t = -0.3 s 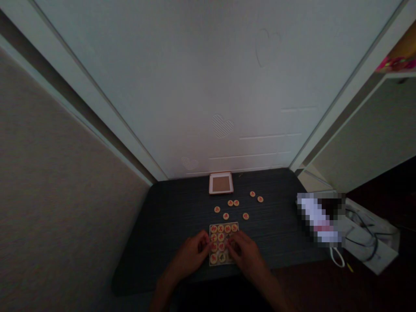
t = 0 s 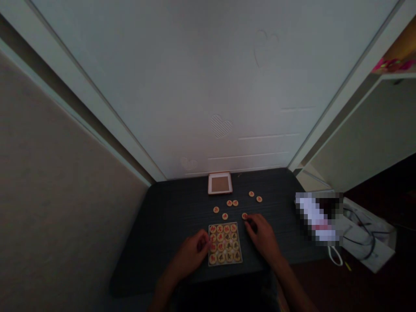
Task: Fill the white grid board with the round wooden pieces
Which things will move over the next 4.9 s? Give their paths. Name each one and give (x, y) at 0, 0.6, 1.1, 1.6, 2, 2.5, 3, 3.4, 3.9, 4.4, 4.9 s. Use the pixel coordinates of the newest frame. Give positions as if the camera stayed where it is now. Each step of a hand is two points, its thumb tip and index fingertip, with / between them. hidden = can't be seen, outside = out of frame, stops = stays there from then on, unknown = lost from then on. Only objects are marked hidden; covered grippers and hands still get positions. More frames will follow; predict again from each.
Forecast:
round wooden chess piece: (244, 216) (245, 218) (239, 225) (233, 233) (235, 232) (234, 232) (237, 233) (236, 234) (236, 235) (233, 234) (232, 236)
left hand: (212, 241)/(209, 247) (220, 236)/(219, 239) (233, 234)/(230, 231) (232, 234)/(234, 230) (234, 237)/(236, 228) (234, 236)/(235, 228) (240, 240)/(241, 231) (238, 239)/(240, 231) (236, 239)/(239, 231) (234, 237)/(237, 232) (232, 237)/(233, 235)
right hand: (247, 223)/(245, 218) (246, 221)/(244, 216) (234, 242)/(229, 232) (234, 239)/(231, 230) (236, 237)/(233, 229) (239, 232)/(234, 229) (238, 232)/(239, 233) (240, 228)/(238, 232) (241, 231)/(238, 232) (236, 237)/(234, 233) (234, 239)/(232, 235)

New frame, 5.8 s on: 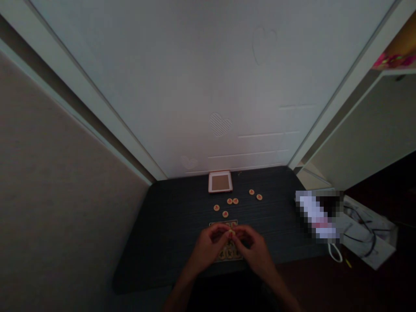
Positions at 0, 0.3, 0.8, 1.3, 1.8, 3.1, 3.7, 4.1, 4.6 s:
left hand: (232, 234)/(232, 232) (229, 230)/(232, 231) (233, 232)/(234, 228) (229, 232)/(230, 230) (218, 229)/(220, 229) (221, 239)/(225, 239) (221, 237)/(225, 237) (216, 231)/(218, 230) (219, 210)/(220, 207)
right hand: (233, 236)/(230, 233) (233, 236)/(231, 232) (234, 234)/(231, 229) (234, 233)/(231, 230) (232, 235)/(230, 236) (231, 239)/(226, 237) (231, 239)/(226, 237) (240, 230)/(237, 228) (252, 218)/(250, 219)

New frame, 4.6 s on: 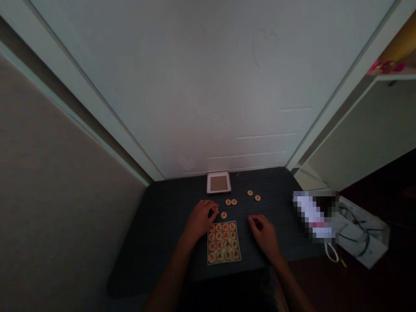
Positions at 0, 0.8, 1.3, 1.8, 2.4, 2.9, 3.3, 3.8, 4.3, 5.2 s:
round wooden chess piece: (224, 215) (224, 215) (224, 215) (225, 212) (231, 214) (232, 218) (235, 223) stops
left hand: (217, 212)/(219, 209) (218, 212)/(220, 206) (218, 215)/(222, 208) (225, 216)/(228, 212) (231, 218)/(234, 210) (233, 224)/(234, 215) (236, 229)/(237, 219) (235, 230)/(238, 219) (235, 231)/(238, 218) (236, 232)/(237, 224)
right hand: (250, 219)/(248, 220) (251, 220)/(249, 220) (251, 219)/(248, 220) (251, 219)/(248, 220) (251, 219)/(248, 220) (247, 224)/(243, 222) (240, 226)/(237, 222) (239, 226)/(237, 223) (237, 232)/(236, 224) (237, 232)/(236, 224)

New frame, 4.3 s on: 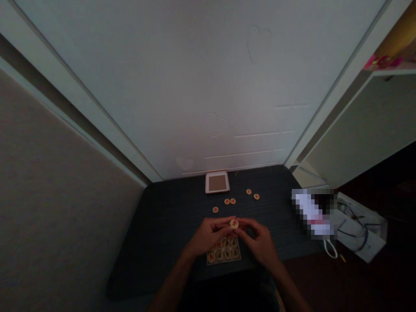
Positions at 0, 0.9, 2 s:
left hand: (234, 230)/(237, 218) (234, 231)/(236, 223) (232, 225)/(233, 226)

